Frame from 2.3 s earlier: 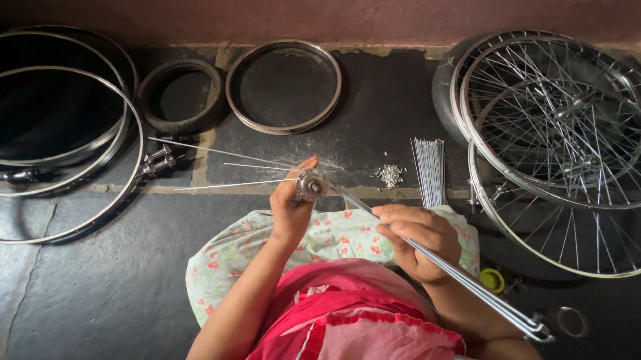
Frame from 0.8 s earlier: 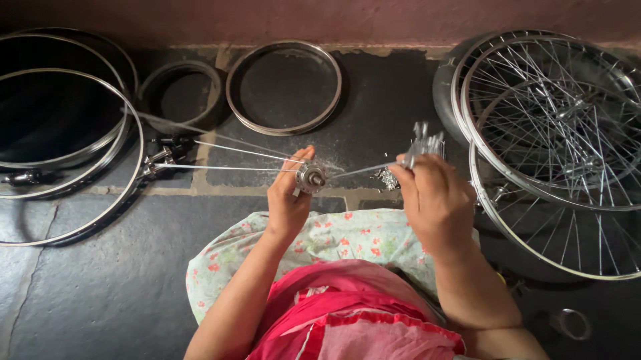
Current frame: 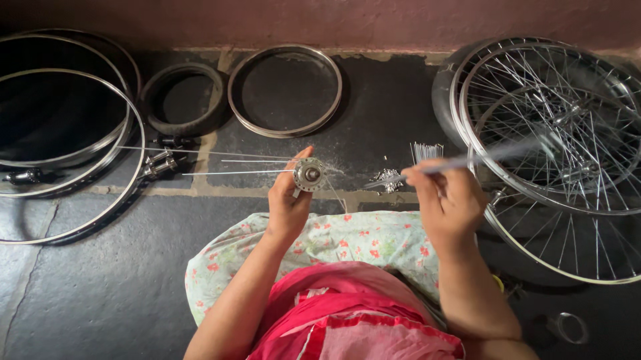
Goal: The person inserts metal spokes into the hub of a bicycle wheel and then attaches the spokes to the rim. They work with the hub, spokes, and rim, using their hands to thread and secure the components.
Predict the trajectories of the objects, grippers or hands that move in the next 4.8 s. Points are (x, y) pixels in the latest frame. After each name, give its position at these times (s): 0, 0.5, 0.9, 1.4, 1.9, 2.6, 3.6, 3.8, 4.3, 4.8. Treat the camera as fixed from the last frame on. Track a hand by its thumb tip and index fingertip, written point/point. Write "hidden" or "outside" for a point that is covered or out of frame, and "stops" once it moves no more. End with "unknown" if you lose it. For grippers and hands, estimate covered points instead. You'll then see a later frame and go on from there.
small bunch of metal spokes: (466, 161) (465, 243) (455, 239) (450, 246) (447, 244) (402, 208) (461, 233) (450, 236) (439, 231) (375, 142)
left hand: (309, 186)/(313, 161) (303, 188)/(309, 159) (308, 190)/(315, 159) (304, 190)/(311, 156) (304, 192)/(313, 157) (307, 191)/(315, 158) (299, 200)/(302, 152) (304, 199)/(300, 152) (307, 202)/(294, 150) (311, 204)/(299, 153)
right hand: (413, 170)/(423, 164) (401, 217)/(418, 210) (390, 214)/(405, 208) (388, 220)/(402, 212) (386, 219)/(402, 213) (362, 197)/(370, 192) (395, 207)/(411, 202) (388, 209)/(404, 205) (379, 207)/(394, 201) (357, 178)/(366, 170)

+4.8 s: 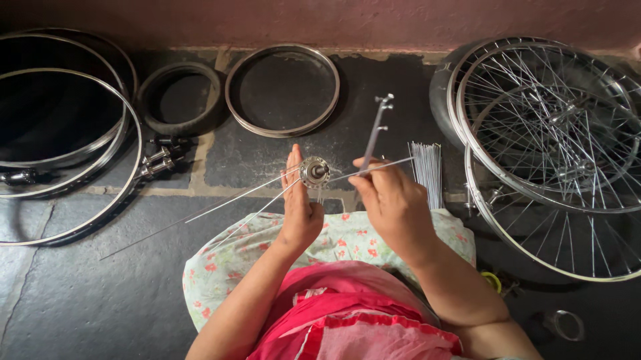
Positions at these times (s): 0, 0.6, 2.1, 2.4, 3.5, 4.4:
small bunch of metal spokes: (373, 142) (470, 213) (440, 167) (445, 169) (408, 134) (383, 140)
left hand: (309, 204)/(297, 153) (311, 203)/(295, 152) (323, 196)/(298, 156) (328, 188)/(302, 156) (328, 188)/(315, 163) (316, 186)/(304, 163)
right hand: (355, 178)/(364, 169) (399, 195)/(416, 190) (391, 174)/(399, 167) (398, 174)/(408, 166) (374, 158)/(384, 142) (385, 181)/(398, 168)

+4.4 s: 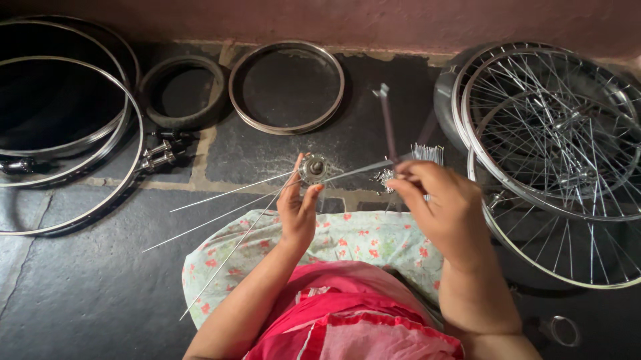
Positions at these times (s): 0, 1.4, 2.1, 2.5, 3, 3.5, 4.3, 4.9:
silver wheel hub with spokes: (312, 167) (316, 160) (329, 154) (340, 146) (334, 159) (286, 126) (295, 159) (298, 162)
small bunch of metal spokes: (390, 140) (360, 133) (355, 118) (352, 110) (355, 103) (426, 135) (425, 202) (397, 177)
left hand: (318, 184)/(307, 161) (284, 150)/(292, 143) (293, 153)/(302, 140) (323, 224)/(331, 191) (334, 142)/(344, 137) (276, 119)/(276, 109) (294, 159)/(290, 151) (302, 161)/(298, 153)
right hand: (391, 181)/(404, 169) (332, 179)/(348, 149) (326, 170)/(331, 143) (346, 155)/(339, 135) (347, 160)/(337, 139) (432, 122)/(436, 113) (366, 181)/(369, 174) (346, 172)/(347, 162)

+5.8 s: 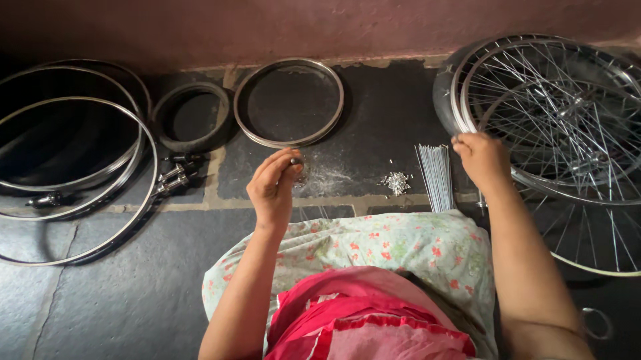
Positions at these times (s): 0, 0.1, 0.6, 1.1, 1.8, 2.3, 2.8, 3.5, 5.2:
silver wheel hub with spokes: (296, 170) (296, 170) (293, 171) (291, 171) (301, 168) (301, 179) (313, 183) (372, 214) (470, 224)
small bunch of metal spokes: (463, 140) (463, 157) (449, 162) (448, 159) hidden hidden hidden hidden hidden
large silver wheel rim: (62, 180) (62, 180) (62, 180) (62, 180) (62, 180) (62, 180) (62, 180) (62, 180) (19, 176)
left hand: (297, 165)/(294, 157) (297, 165)/(294, 158) (296, 166)/(292, 158) (291, 166)/(288, 158) (295, 163)/(299, 156) (294, 170)/(298, 166) (307, 184)/(308, 178) (264, 204)/(252, 184) (5, 222)/(22, 225)
right hand: (456, 143)/(456, 138) (458, 162)/(457, 157) (444, 171)/(441, 166) (447, 166)/(443, 166) (376, 187)/(372, 179) (331, 177)/(329, 172) (351, 157)/(369, 152) (388, 199)/(381, 189) (497, 184)/(492, 210)

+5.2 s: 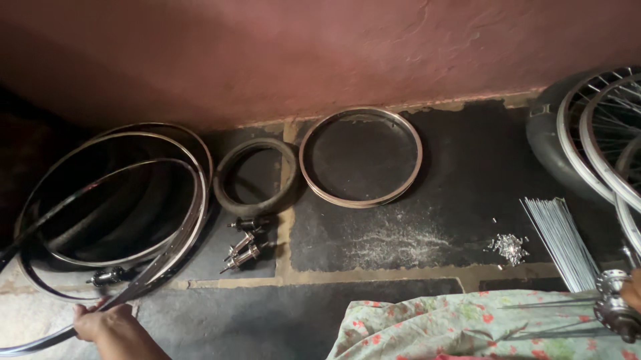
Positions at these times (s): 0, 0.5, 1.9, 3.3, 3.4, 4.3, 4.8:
silver wheel hub with spokes: (616, 302) (595, 300) (587, 308) (558, 244) (560, 245) (534, 270) (536, 267)
large silver wheel rim: (85, 255) (51, 170) (527, 236) outside outside (507, 264) (640, 339)
left hand: (65, 305)/(81, 306) (50, 207)/(25, 202) (418, 303)/(400, 298) (473, 259)/(431, 197) (486, 287)/(438, 227) outside/(449, 344) outside/(435, 324)
right hand: outside outside/(613, 271) (635, 294)/(627, 277) (521, 228)/(517, 219) (517, 226)/(514, 216) (501, 246)/(500, 234) (503, 248)/(502, 235)

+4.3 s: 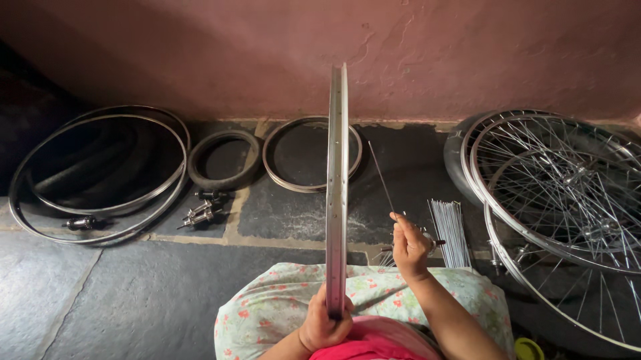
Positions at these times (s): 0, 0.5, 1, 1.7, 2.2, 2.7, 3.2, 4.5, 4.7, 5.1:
silver wheel hub with spokes: (417, 244) (419, 242) (417, 244) (405, 253) (403, 252) (400, 241) (394, 234) (363, 238) stops
large silver wheel rim: (338, 190) (345, 191) (348, 192) (347, 184) (352, 189) (347, 190) (353, 192) (342, 188) (346, 186) (340, 185)
left hand: (344, 311)/(345, 293) (346, 307)/(325, 264) (354, 216)/(349, 162) (336, 289)/(332, 236) (335, 296)/(332, 249) (330, 301)/(328, 254) (332, 303)/(330, 261) (365, 203)/(358, 195) (364, 208)/(358, 192) (359, 210)/(353, 195)
right hand: (397, 225)/(397, 215) (400, 227)/(398, 216) (401, 230)/(399, 218) (395, 235)/(390, 221) (398, 234)/(396, 220) (394, 221)/(392, 208) (387, 212)/(384, 198) (354, 220)/(351, 212) (345, 223)/(342, 214) (404, 201)/(404, 187)

